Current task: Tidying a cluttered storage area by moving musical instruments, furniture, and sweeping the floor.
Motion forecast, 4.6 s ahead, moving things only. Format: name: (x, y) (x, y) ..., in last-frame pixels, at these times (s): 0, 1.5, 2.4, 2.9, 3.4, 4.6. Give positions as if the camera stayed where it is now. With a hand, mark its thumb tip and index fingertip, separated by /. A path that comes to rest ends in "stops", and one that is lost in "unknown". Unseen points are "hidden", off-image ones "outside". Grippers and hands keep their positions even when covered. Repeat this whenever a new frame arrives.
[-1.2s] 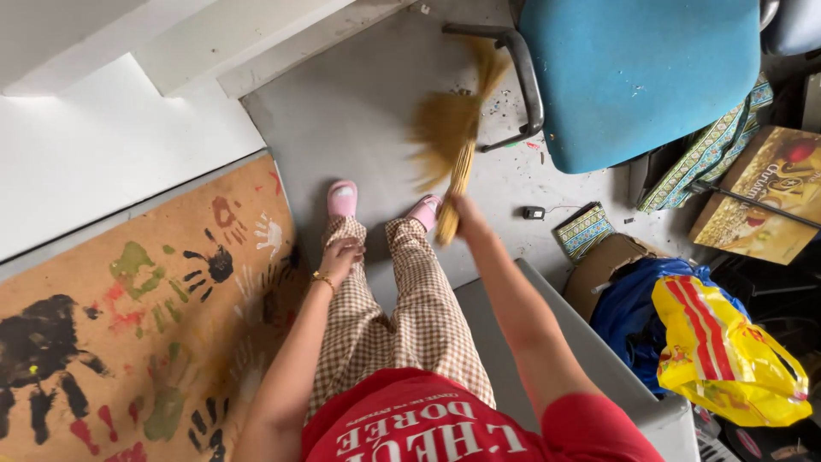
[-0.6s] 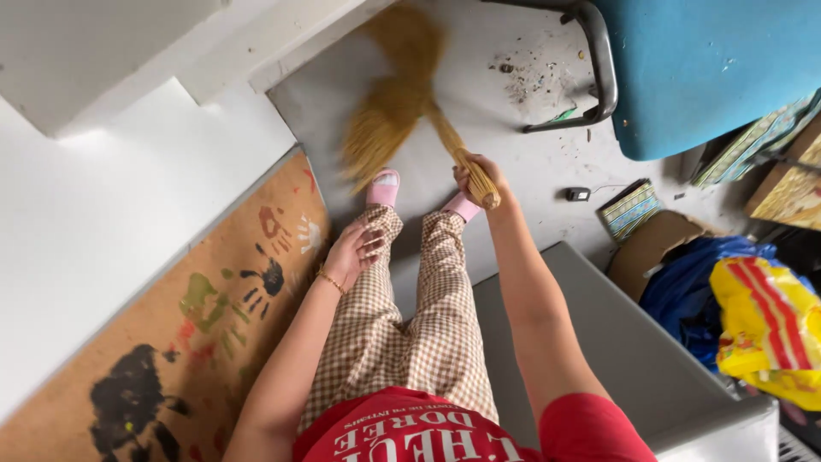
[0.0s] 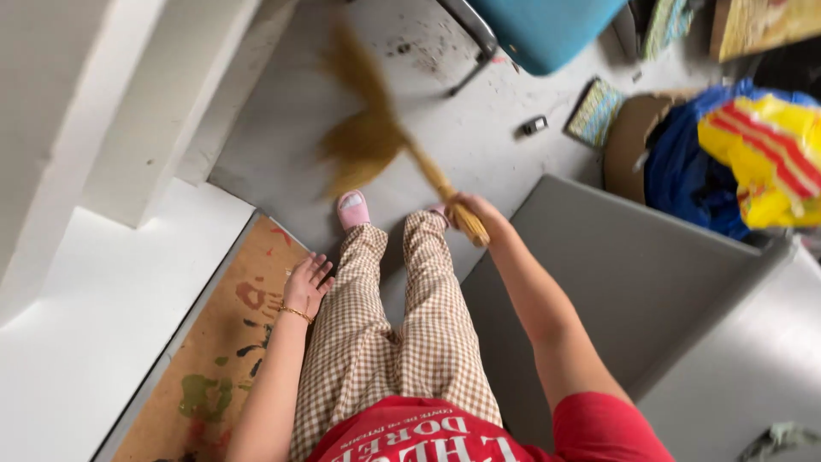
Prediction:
straw hand broom: (395, 132) (465, 334) (439, 322) (560, 164) (492, 232) (516, 180)
left hand: (307, 259)/(314, 254) (438, 294)/(432, 299) (385, 290)/(371, 296) (472, 212)/(460, 216) (459, 207)/(451, 214) (514, 224)/(511, 236)
right hand: (445, 198)/(439, 204) (428, 349)/(426, 346) (408, 284)/(400, 283) (467, 208)/(462, 204) (461, 194)/(454, 190) (547, 227)/(542, 231)

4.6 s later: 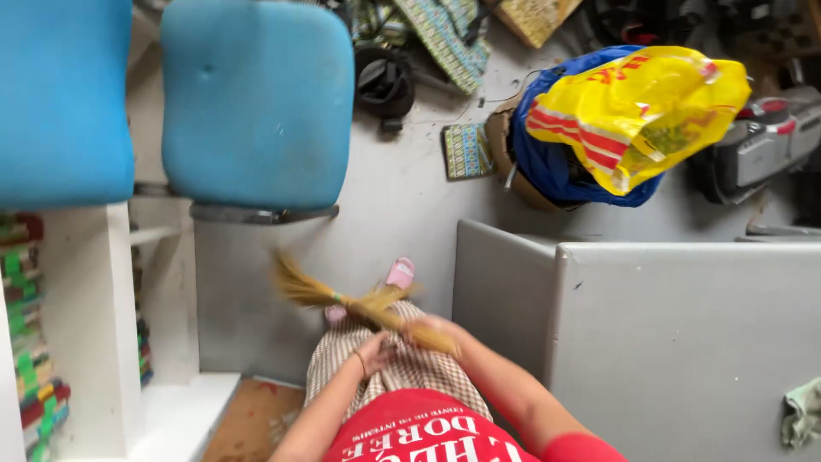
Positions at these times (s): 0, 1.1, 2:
straw hand broom: (353, 305) (243, 281) (441, 203)
left hand: (389, 331)/(396, 339) (198, 396)/(203, 392) (308, 332)/(311, 330)
right hand: (404, 328)/(402, 334) (266, 313)/(268, 315) (403, 291)/(406, 289)

